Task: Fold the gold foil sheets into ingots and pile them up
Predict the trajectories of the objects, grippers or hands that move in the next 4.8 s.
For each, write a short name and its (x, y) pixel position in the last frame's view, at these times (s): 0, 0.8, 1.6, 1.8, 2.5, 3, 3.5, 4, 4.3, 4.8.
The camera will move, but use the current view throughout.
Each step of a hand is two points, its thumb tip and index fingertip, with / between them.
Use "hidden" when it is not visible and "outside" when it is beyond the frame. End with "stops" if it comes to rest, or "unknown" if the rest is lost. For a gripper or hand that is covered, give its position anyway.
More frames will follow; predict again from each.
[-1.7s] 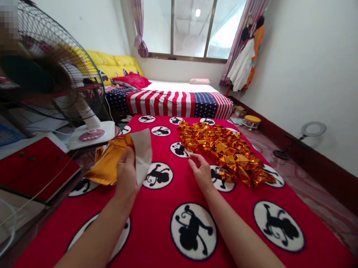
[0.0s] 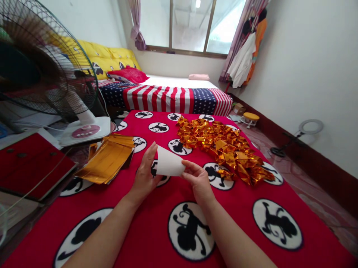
gold foil sheet with white back: (169, 163) (171, 178) (168, 170) (170, 168) (171, 167) (168, 161) (169, 162) (169, 166) (171, 167) (171, 168)
left hand: (166, 173)/(158, 147) (168, 180)/(170, 174) (165, 175)/(157, 158) (164, 172)/(157, 156) (162, 166)/(162, 166) (164, 167)/(161, 167) (166, 170)/(163, 164) (163, 165)/(163, 165) stops
right hand: (183, 174)/(183, 162) (184, 179)/(174, 177) (174, 170)/(179, 159) (174, 170)/(178, 162) (179, 165)/(177, 168) (175, 168)/(176, 168) (173, 171)/(177, 170) (179, 164)/(179, 168) stops

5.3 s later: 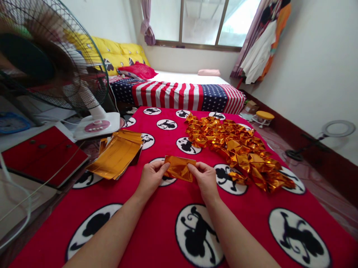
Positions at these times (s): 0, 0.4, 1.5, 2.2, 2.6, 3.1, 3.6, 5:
left hand: (171, 164)/(173, 165) (171, 164)/(173, 165) (172, 165)/(173, 167) (172, 165)/(173, 167) (170, 167)/(170, 170) (168, 168)/(166, 165) (173, 172)/(172, 171) (173, 181)/(172, 170)
right hand: (189, 164)/(189, 169) (189, 164)/(190, 169) (190, 163)/(192, 171) (190, 163)/(190, 170) (187, 166)/(190, 173) (187, 168)/(189, 170) (183, 169)/(186, 169) (181, 179)/(187, 168)

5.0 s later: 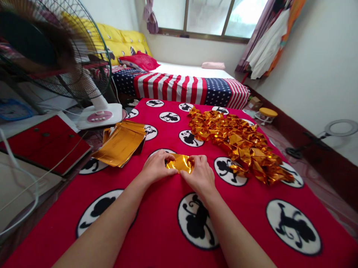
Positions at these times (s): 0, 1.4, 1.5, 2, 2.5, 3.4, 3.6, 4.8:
gold foil sheet with white back: (180, 163) (180, 164) (183, 163) (179, 164) (176, 159) (183, 162) (183, 164) (190, 143)
left hand: (176, 171)/(174, 161) (171, 166)/(174, 161) (171, 166)/(174, 162) (171, 167)/(174, 161) (200, 182)/(197, 159) (174, 166)/(178, 153) (175, 166)/(177, 153) (183, 146)/(181, 151)
right hand: (183, 170)/(190, 160) (190, 164)/(188, 152) (168, 171)/(175, 152) (179, 175)/(189, 157) (185, 176)/(187, 158) (169, 188)/(178, 163) (185, 178)/(194, 160) (195, 150)/(196, 154)

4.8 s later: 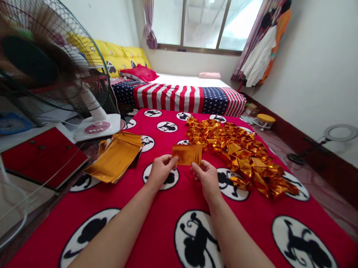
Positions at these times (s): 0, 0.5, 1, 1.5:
left hand: (180, 158)/(178, 163) (189, 167)/(186, 167) (181, 166)/(178, 172) (187, 166)/(185, 166)

